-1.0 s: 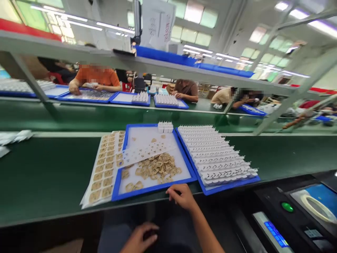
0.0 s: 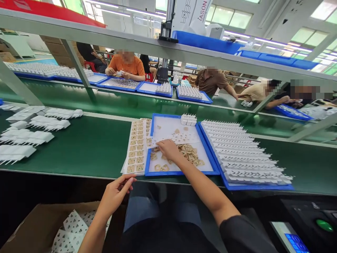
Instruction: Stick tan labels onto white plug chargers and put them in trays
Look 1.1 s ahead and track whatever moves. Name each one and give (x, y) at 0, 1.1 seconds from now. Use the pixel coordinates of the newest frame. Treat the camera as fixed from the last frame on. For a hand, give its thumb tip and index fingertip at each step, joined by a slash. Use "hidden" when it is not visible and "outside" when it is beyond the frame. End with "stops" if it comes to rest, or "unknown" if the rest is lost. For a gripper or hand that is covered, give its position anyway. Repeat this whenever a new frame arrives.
white label backing strip: (171, 140) (179, 145)
left hand: (134, 179)/(136, 176) (162, 152)/(160, 151)

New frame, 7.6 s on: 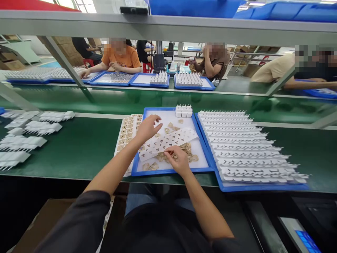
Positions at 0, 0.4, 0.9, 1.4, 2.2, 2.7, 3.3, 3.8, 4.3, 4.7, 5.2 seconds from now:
white plug charger: (179, 112) (178, 112) (162, 138) (160, 155) (158, 159) (158, 160) (156, 158) (155, 159) (157, 160) (155, 158) (121, 151)
tan label: hidden hidden hidden (165, 158) (159, 159) (158, 159) (155, 158) (155, 162) (157, 163) (169, 162) hidden
left hand: (161, 125)/(161, 121) (181, 116)/(181, 110) (159, 133)/(159, 130) (161, 163)/(162, 148) (160, 166)/(159, 154) (160, 166)/(160, 155) (158, 164)/(155, 154) (159, 165)/(156, 159) (159, 167)/(155, 159) (158, 164)/(154, 154) (125, 155)/(119, 147)
right hand: (167, 153)/(165, 153) (169, 151)/(166, 152) (174, 150)/(174, 149) (166, 158)/(167, 157) (164, 156)/(165, 156) (161, 156)/(163, 155) (160, 158)/(163, 151) (159, 157)/(160, 155) (162, 157)/(160, 154) (172, 159)/(170, 155) (178, 153)/(177, 152)

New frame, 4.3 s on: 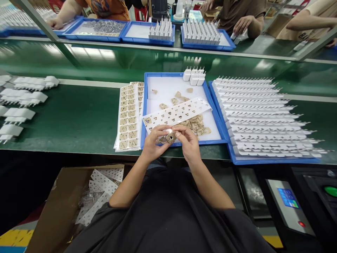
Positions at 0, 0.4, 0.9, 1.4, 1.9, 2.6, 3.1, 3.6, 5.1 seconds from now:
white plug charger: (168, 136) (166, 133) (124, 126) (98, 126) (98, 122) (38, 93) hidden hidden hidden
tan label: (170, 138) (186, 138) hidden hidden hidden hidden hidden hidden hidden
left hand: (172, 143)/(169, 134) (171, 139)/(165, 128) (131, 130)/(124, 121) (102, 127)/(94, 119) (100, 123)/(94, 118) (60, 91)/(52, 88) (139, 109)/(138, 110) (144, 118)/(142, 119) (182, 79)/(183, 67)
right hand: (176, 133)/(174, 129) (189, 134)/(188, 131) (192, 128)/(191, 126) (188, 129)/(189, 127) (189, 130)/(190, 128) (191, 130)/(189, 129) (176, 101)/(173, 99) (158, 110)/(153, 109) (178, 132)/(178, 131)

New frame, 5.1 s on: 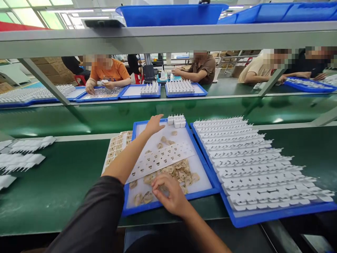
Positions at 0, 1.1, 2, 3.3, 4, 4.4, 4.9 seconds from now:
white plug charger: (171, 120) (148, 203) (141, 208) (138, 212) (117, 215) (26, 194) outside
tan label: hidden (150, 213) (147, 204) (146, 208) (158, 191) hidden hidden
left hand: (164, 126)/(163, 116) (154, 213)/(152, 188) (150, 214)/(147, 195) (149, 214)/(143, 204) (139, 213)/(133, 197) (47, 184)/(42, 177) outside
right hand: (154, 193)/(153, 192) (155, 206)/(158, 202) (152, 200)/(154, 198) (147, 200)/(150, 197) (162, 192)/(163, 186) (167, 177)/(168, 172) (149, 179)/(145, 168)

